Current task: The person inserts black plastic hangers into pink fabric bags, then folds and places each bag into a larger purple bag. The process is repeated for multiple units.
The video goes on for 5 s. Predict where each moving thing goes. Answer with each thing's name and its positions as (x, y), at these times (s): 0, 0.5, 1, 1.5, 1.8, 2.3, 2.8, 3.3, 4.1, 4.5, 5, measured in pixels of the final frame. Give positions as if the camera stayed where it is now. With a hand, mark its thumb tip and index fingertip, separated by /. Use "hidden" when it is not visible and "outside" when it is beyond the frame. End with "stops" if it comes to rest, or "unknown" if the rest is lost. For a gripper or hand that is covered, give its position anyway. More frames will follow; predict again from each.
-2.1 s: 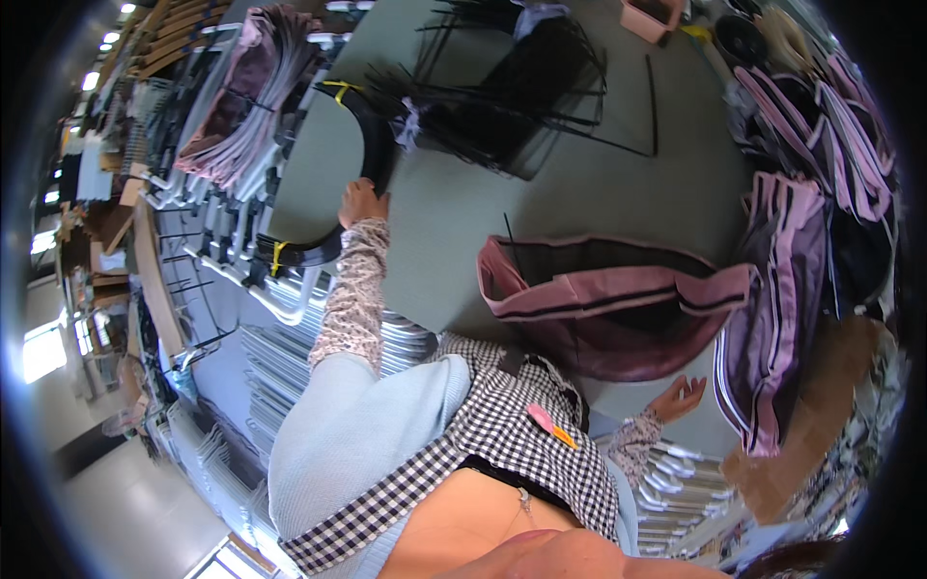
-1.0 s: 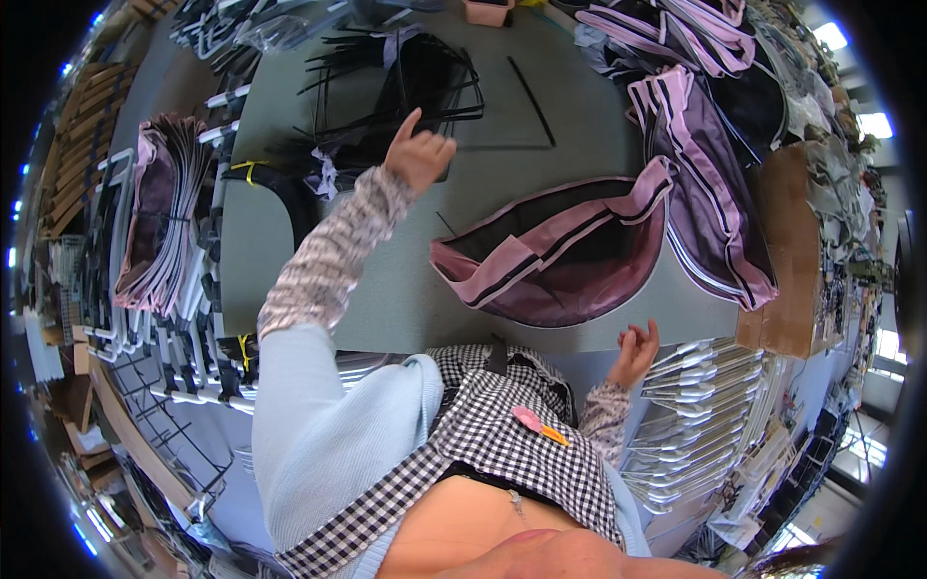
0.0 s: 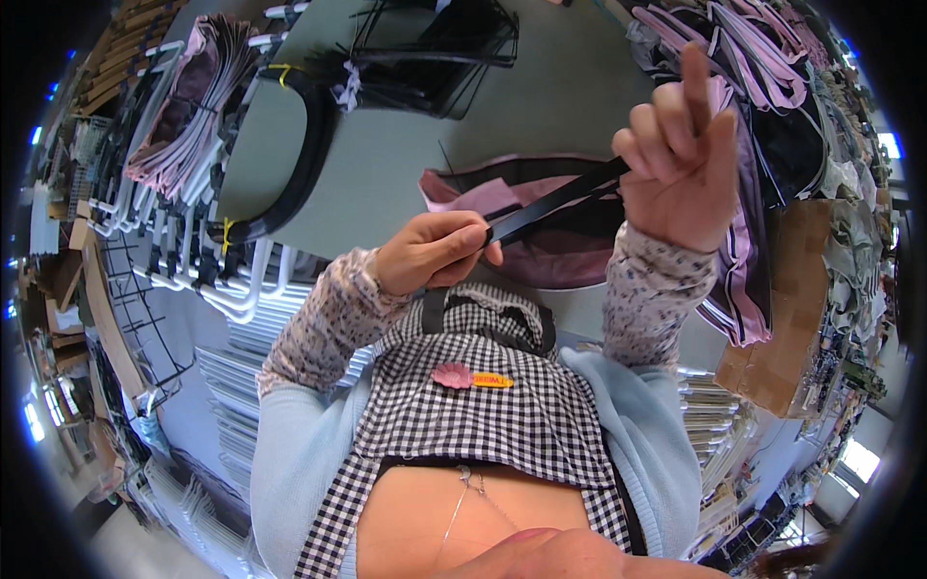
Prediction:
pink fabric cover with black mesh: (543, 224) (543, 224) (567, 209) (540, 219) (522, 228) (519, 202) (552, 223) (559, 227) (587, 190) (632, 223) (546, 239)
bent black plastic strip: (558, 198) (417, 200) (353, 194) (351, 178) (348, 185) (356, 196) (307, 215) (321, 206) (387, 179) (327, 119) (343, 365)
left hand: (476, 225)/(493, 260) (307, 175)/(336, 208) (421, 227)/(416, 202) (416, 208)/(415, 199) (407, 205)/(412, 197) (423, 188)/(432, 189) (345, 282)/(335, 287) (346, 292)/(332, 295) (375, 240)/(374, 247) (428, 287)/(406, 265) (366, 419)/(309, 349)
right hand: (752, 124)/(677, 40) (711, 165)/(692, 111) (472, 197)/(466, 180) (492, 222)/(496, 212) (571, 197)/(566, 197) (451, 226)/(448, 200) (532, 210)/(533, 196) (543, 231)/(536, 212) (486, 239)/(503, 224) (561, 344)/(590, 338) (570, 394)/(582, 369)

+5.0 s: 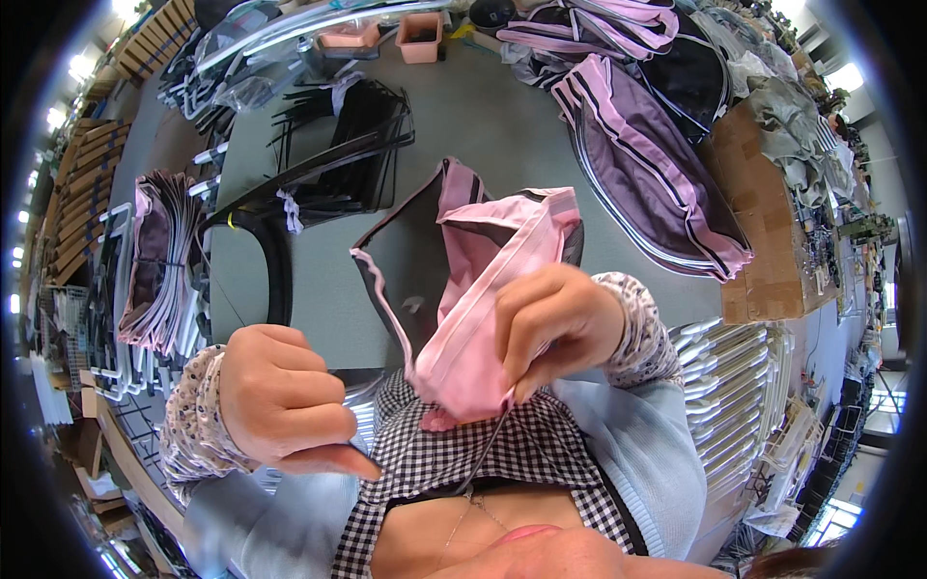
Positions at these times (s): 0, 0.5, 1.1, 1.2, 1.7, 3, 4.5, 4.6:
pink fabric cover with black mesh: (471, 287) (470, 258) (449, 264) (445, 253) (503, 259) (481, 258) (502, 212) (505, 202)
bent black plastic strip: (355, 446) (265, 294) (369, 258) (353, 248) (355, 297) (362, 360) (340, 252) (344, 251)
left hand: (369, 471)/(308, 428) (411, 396)/(409, 373) (367, 295)/(381, 298) (379, 273)/(387, 279) (414, 288)/(427, 284) (354, 360)/(344, 356) (444, 267)/(444, 256) (423, 269)/(424, 259)
right hand: (519, 401)/(518, 378) (428, 451)/(434, 442) (512, 197)/(522, 208) (508, 187)/(518, 202) (576, 300)/(578, 307) (432, 356)/(442, 340) (405, 355)/(391, 347) (439, 330)/(426, 320)

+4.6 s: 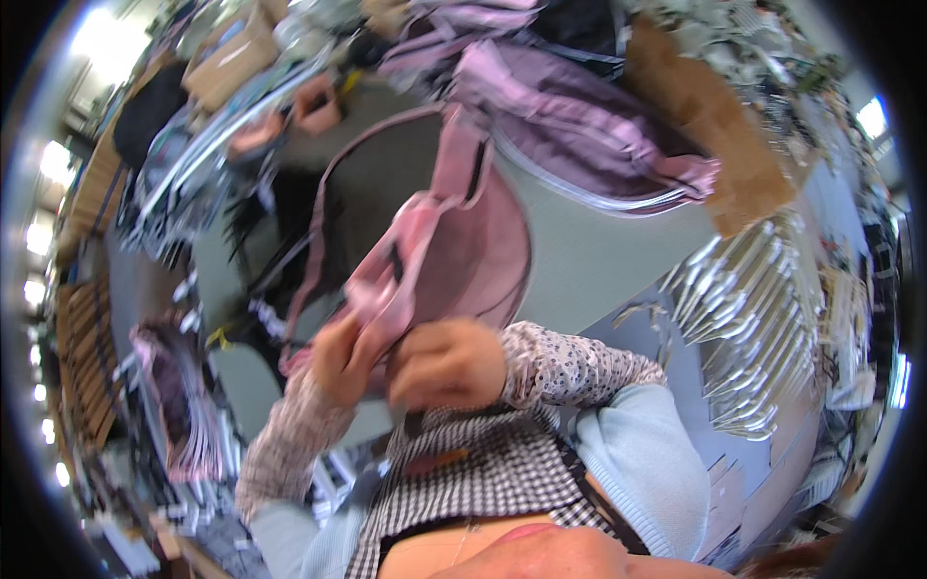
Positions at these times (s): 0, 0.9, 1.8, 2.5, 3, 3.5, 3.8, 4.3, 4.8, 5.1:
pink fabric cover with black mesh: (427, 239) (540, 341) (573, 259) (461, 235) outside outside outside stops
bent black plastic strip: (307, 344) (406, 276) hidden hidden hidden hidden hidden hidden hidden hidden
pink fabric cover with black mesh: (579, 127) (579, 127) (579, 127) (579, 127) (579, 127) (579, 127) (571, 121) (550, 187) (471, 237) (453, 218)
left hand: (384, 331)/(384, 320) (449, 452)/(433, 418) (621, 367)/(644, 334) (432, 315)/(439, 292) (460, 1)/outside (476, 5)/outside (549, 145)/(540, 143) (517, 236)/(505, 221) (362, 304)/(358, 304) (347, 306)/(343, 300)
right hand: (416, 383)/(399, 378) (520, 324)/(537, 293) (672, 147)/(646, 155) (536, 205)/(527, 194) (594, 122)/(593, 108) (616, 163)/(625, 130) (610, 160)/(610, 137) (562, 237)/(573, 202) (632, 180)/(639, 171) (634, 182)/(640, 180)

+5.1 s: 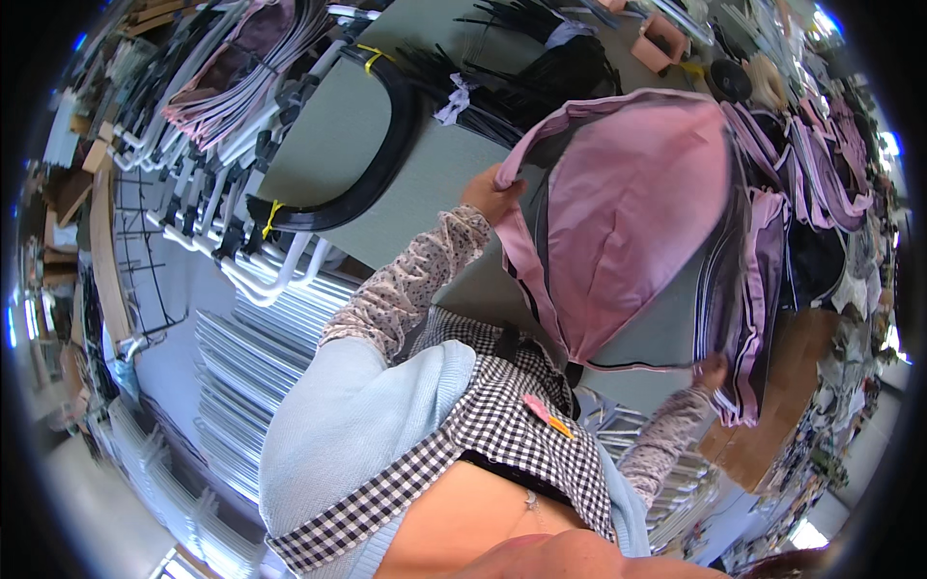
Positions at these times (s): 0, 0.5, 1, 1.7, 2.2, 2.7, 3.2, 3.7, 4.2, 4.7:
pink fabric cover with black mesh: (626, 224) (584, 234) (577, 221) (576, 238) (634, 280) (645, 326) (706, 327) (721, 332) (622, 284) (627, 284)
curved black plastic strip: hidden (368, 131) (334, 93) (561, 472) (638, 425) (704, 371) (753, 320) (712, 383) hidden hidden
bent black plastic strip: hidden hidden hidden hidden hidden hidden hidden hidden (543, 81) (541, 188)
left hand: (513, 180)/(511, 170) (369, 133)/(362, 130) (315, 123)/(313, 110) (595, 457)/(614, 432) (620, 355)/(625, 341) (643, 347)/(638, 315) (709, 319)/(676, 300) (608, 220)/(600, 204) (547, 90)/(546, 85) (586, 250)/(598, 246)
right hand: (709, 352)/(711, 355) (595, 353)/(574, 347) (581, 325)/(568, 317) (591, 322)/(588, 319) (653, 353)/(679, 323) (714, 307)/(714, 299) (800, 296)/(792, 294) (812, 397)/(808, 382) (642, 335)/(664, 318) (708, 318)/(702, 298)

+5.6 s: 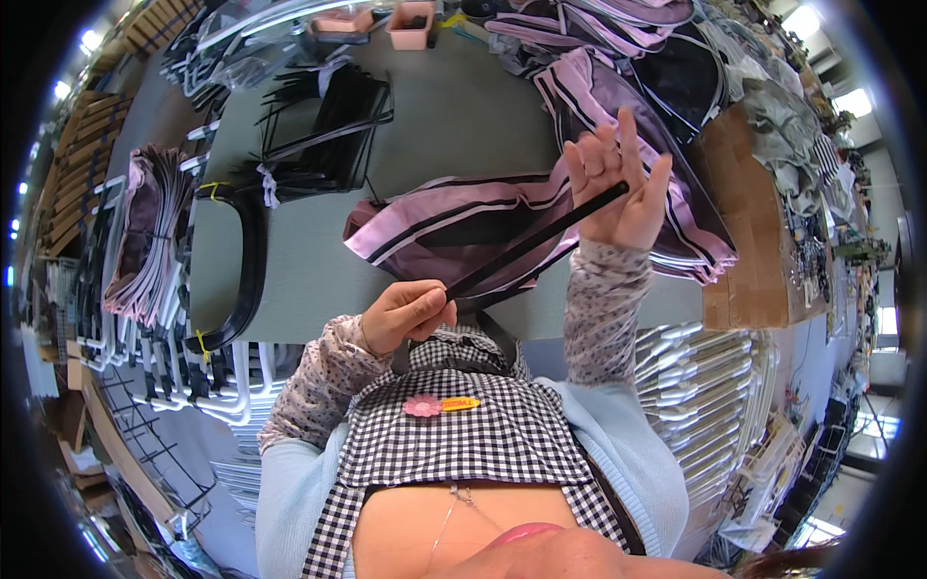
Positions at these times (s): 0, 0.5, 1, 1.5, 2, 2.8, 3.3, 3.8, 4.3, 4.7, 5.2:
pink fabric cover with black mesh: (471, 232) (471, 232) (482, 227) (486, 226) (466, 253) (456, 283) (442, 273) (429, 268) (449, 261) (471, 260) (476, 264)
bent black plastic strip: (536, 240) (467, 261) (257, 221) (279, 249) (284, 240) (293, 252) (287, 266) (279, 262) (233, 276) (244, 273) (262, 263)
left hand: (435, 291)/(449, 320) (408, 295)/(416, 324) (252, 265)/(269, 286) (349, 248)/(354, 242) (363, 262)/(363, 233) (361, 301)/(363, 277) (353, 308)/(352, 272) (329, 261)/(344, 264) (263, 322)/(263, 324) (283, 367)/(270, 363) (290, 367)/(276, 361)
right hand: (662, 156)/(621, 114) (548, 68)/(492, 57) (397, 256)/(383, 237) (389, 239)/(374, 221) (400, 252)/(385, 250) (462, 248)/(458, 240) (474, 198)/(458, 191) (389, 272)/(376, 240) (405, 260)/(413, 245) (451, 266)/(437, 250) (465, 284)/(443, 262)

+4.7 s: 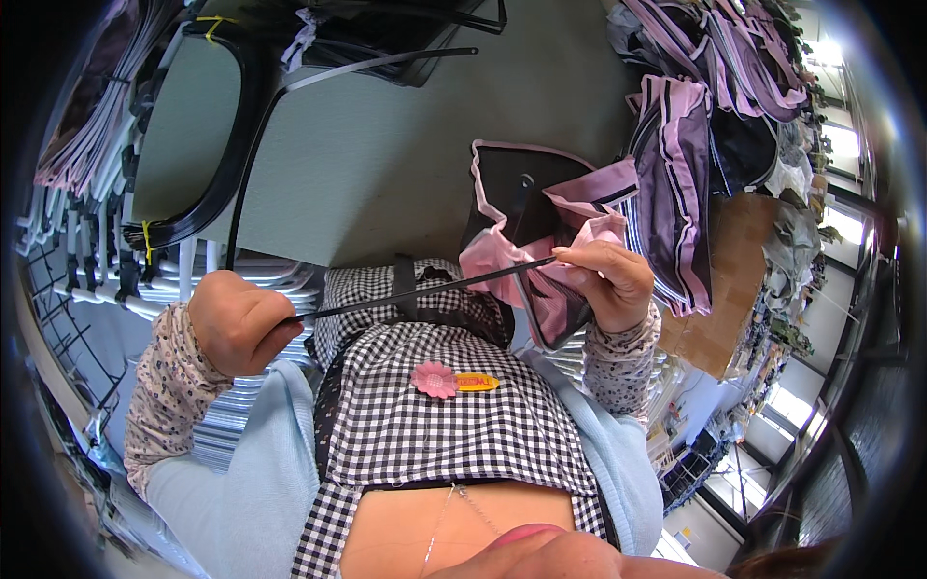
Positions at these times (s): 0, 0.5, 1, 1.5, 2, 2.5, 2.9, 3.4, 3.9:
pink fabric cover with black mesh: (539, 239) (548, 247) (541, 249) (501, 228) (482, 241) (487, 219) (595, 243) (593, 236) (605, 251)
bent black plastic strip: (245, 177) (277, 166) (257, 156) (272, 146) (198, 159) (107, 174) (270, 182) (308, 203) (310, 183)
left hand: (292, 329)/(277, 325) (302, 328)/(286, 323) (299, 317)/(281, 313) (372, 294)/(361, 275) (336, 323)/(318, 308) (219, 392)/(176, 355) (215, 51)/(237, 57) (409, 241)/(406, 220) (318, 345)/(334, 316)
right hand: (562, 270)/(561, 252) (573, 298)/(567, 272) (549, 276)/(549, 263) (434, 278)/(447, 248) (481, 262)/(499, 248) (544, 235)/(551, 226) (727, 325)/(727, 318) (683, 272)/(682, 267) (628, 305)/(646, 293)

